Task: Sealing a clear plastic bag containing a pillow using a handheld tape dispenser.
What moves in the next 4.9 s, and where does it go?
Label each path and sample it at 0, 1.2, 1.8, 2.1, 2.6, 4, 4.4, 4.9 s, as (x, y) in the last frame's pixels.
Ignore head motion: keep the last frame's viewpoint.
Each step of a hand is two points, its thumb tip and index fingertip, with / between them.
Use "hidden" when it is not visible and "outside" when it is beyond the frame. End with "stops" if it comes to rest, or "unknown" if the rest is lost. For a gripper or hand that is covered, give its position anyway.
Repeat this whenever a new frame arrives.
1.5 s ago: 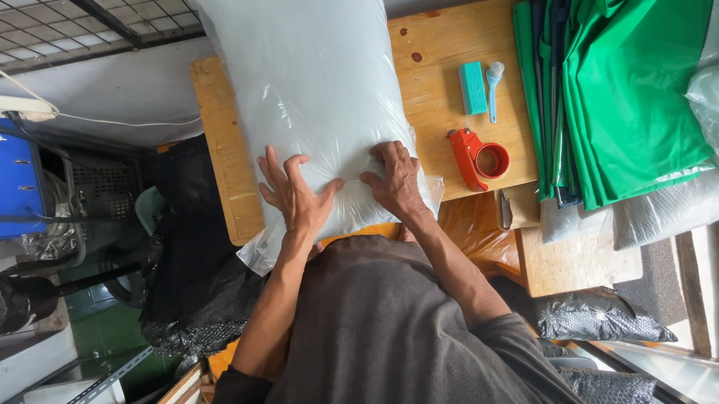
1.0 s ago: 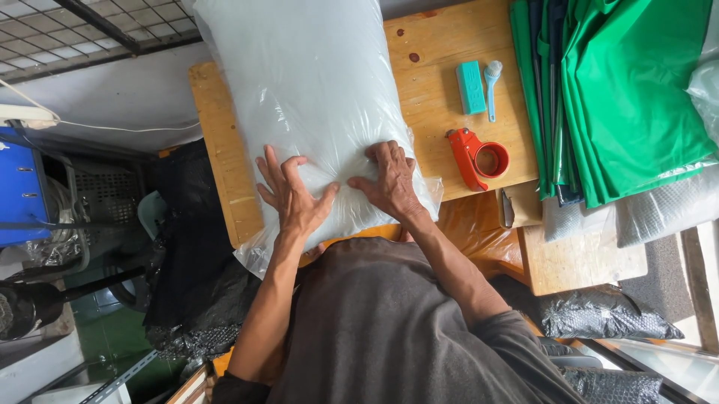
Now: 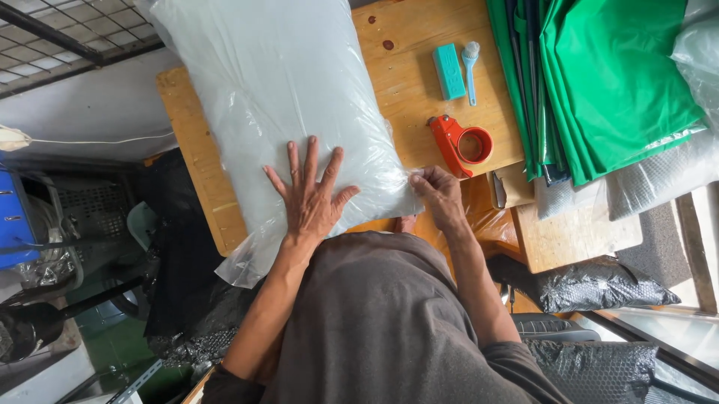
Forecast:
red handheld tape dispenser: (461, 144) (461, 144) (461, 144) (461, 144) (461, 144) (458, 159) (460, 221) (438, 242)
left hand: (359, 186)/(341, 150) (400, 187)/(387, 154) (389, 165)/(374, 157) (386, 163)/(372, 156) (399, 172)/(377, 156) (410, 187)/(403, 172) (411, 179)/(412, 158) (425, 206)/(410, 188)
right hand: (412, 177)/(415, 179) (418, 173)/(414, 184) (411, 170)/(409, 185) (421, 166)/(411, 185) (414, 168)/(409, 180) (447, 175)/(462, 178) (453, 238)/(450, 236) (436, 265)/(436, 262)

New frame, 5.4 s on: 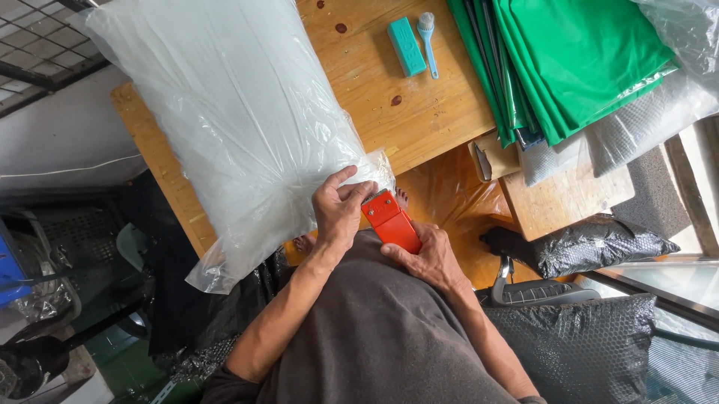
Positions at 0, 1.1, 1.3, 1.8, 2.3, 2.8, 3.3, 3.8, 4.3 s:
white pillow in clear plastic bag: (228, 112) (228, 112) (228, 112) (228, 112) (228, 112) (228, 112) (221, 104) (233, 84) (227, 84)
red handheld tape dispenser: (392, 224) (401, 211) (414, 178) (437, 123) stops
strip of clear tape: hidden hidden hidden (378, 159) (397, 164) (470, 150) (420, 178) (399, 167) (389, 159)
left hand: (373, 183)/(357, 167) (391, 202)/(406, 190) (432, 231)/(449, 226) (326, 156)/(353, 137) (354, 151)/(370, 126) (389, 147)/(385, 128) (372, 165)/(375, 162) (366, 162)/(372, 157) (358, 159)/(366, 148)
right hand: (385, 251)/(402, 245) (386, 227)/(398, 229) (405, 190)/(419, 201) (419, 141)/(443, 125) (397, 158)/(395, 164) (481, 139)/(483, 146) (422, 174)/(426, 175) (400, 161)/(404, 161) (385, 155)/(390, 157)

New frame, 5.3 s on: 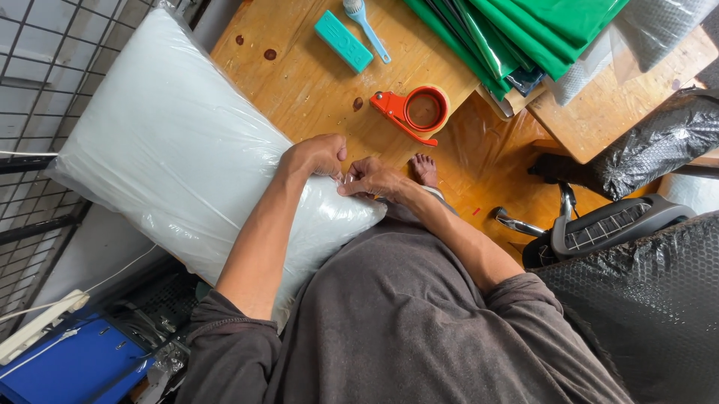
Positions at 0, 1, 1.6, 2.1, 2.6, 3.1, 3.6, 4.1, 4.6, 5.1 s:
white pillow in clear plastic bag: (193, 157) (195, 158) (196, 158) (195, 167) (215, 173) (216, 182) (213, 197) (221, 194) (218, 182) (190, 209)
left hand: (334, 180)/(340, 164) (328, 171)/(335, 159) (220, 213)/(193, 217) (189, 271)/(198, 264) (216, 261)/(225, 251) (199, 294)/(217, 279) (258, 321)/(256, 315) (230, 314)/(239, 300) (256, 285)/(260, 286) (221, 325)/(223, 298)
right hand: (338, 192)/(350, 185) (339, 194)/(337, 190) (329, 186)/(329, 198) (325, 204)/(329, 212) (357, 192)/(364, 202) (321, 189)/(339, 160) (252, 334)/(235, 306) (238, 295)/(241, 287) (242, 286)/(232, 283) (222, 294)/(216, 289)

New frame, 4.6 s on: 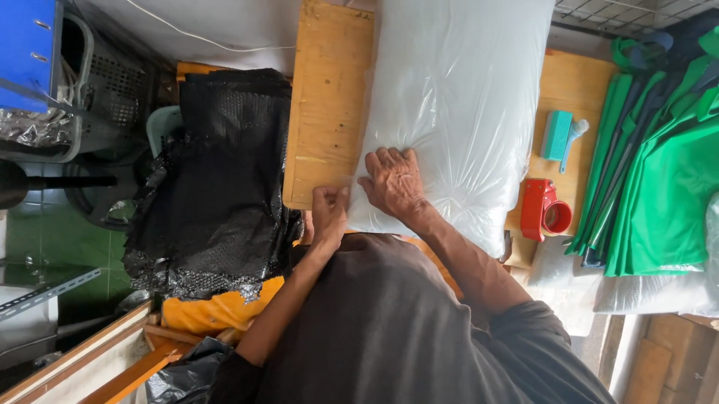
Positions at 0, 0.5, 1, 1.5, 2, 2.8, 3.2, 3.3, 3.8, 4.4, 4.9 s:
red handheld tape dispenser: (544, 211) (544, 211) (544, 205) (587, 224) (467, 247) (455, 261) (458, 260) (455, 259) (445, 254) (440, 252) (437, 255)
left hand: (343, 188)/(336, 191) (374, 196)/(369, 176) (401, 185)/(385, 171) (377, 181)/(364, 175) (427, 219)/(438, 190) (433, 218)/(427, 197) (439, 233)/(436, 211) (435, 235)/(427, 212) (421, 213)/(433, 213) (427, 216)/(429, 211) (412, 211)/(417, 205)
right hand: (364, 181)/(374, 173) (395, 177)/(402, 170) (523, 206)/(541, 218) (595, 226)/(578, 228) (481, 262)/(472, 261) (465, 281)/(465, 273) (465, 279)/(462, 275) (463, 277)/(463, 276) (451, 279)/(456, 267) (443, 280)/(453, 267) (440, 278)/(453, 273)

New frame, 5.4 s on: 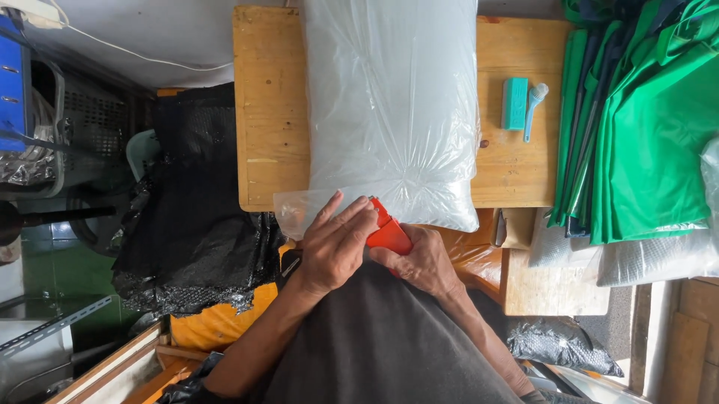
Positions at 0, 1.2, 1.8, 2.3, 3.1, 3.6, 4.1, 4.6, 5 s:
white pillow in clear plastic bag: (391, 92) (391, 92) (391, 92) (391, 92) (397, 83) (400, 85) (402, 78) (401, 70) (397, 64)
red handheld tape dispenser: (386, 232) (518, 169) (511, 183) stops
strip of clear tape: hidden (424, 171) (377, 175) (363, 190) (360, 176) (299, 191) (312, 181) (276, 179) (286, 161)
left hand: (376, 225)/(380, 214) (368, 179)/(414, 165) (321, 208)/(372, 171) (352, 242)/(357, 184) (296, 214)/(282, 208) (287, 186)/(290, 191) (303, 185)/(303, 190) (303, 187)/(303, 187) (298, 184)/(303, 178)
right hand: (373, 255)/(390, 251) (492, 176)/(511, 187) (392, 198)/(379, 195) (373, 197)/(373, 200) (364, 173)/(372, 160) (308, 188)/(306, 177) (312, 172)/(313, 166) (279, 174)/(274, 166) (284, 150)/(284, 143)

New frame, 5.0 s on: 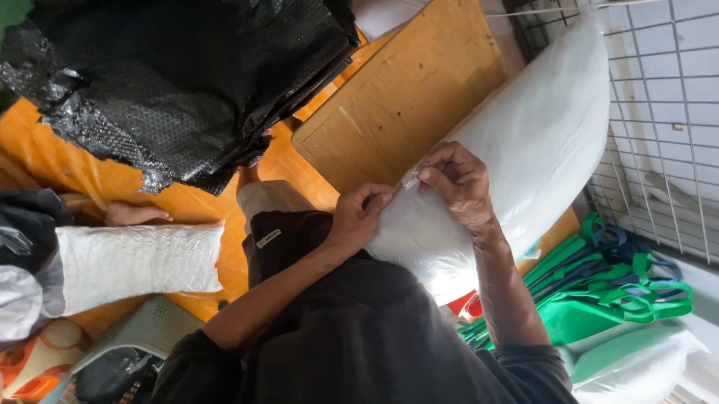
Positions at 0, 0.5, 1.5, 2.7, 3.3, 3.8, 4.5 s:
white pillow in clear plastic bag: (506, 163) (519, 182) (530, 248) (520, 247) (528, 251) (528, 247) (525, 242)
strip of clear tape: (411, 178) (526, 237) (514, 380) outside outside (555, 402) hidden
left hand: (387, 192)/(393, 190) (447, 231)/(460, 224) (511, 372)/(523, 369) (499, 374)/(509, 353) outside/(526, 352) (505, 363)/(508, 334) (499, 345)/(499, 327)
right hand: (421, 170)/(425, 164) (558, 240)/(558, 227) (524, 393)/(522, 380) outside outside outside (530, 382)/(538, 385)

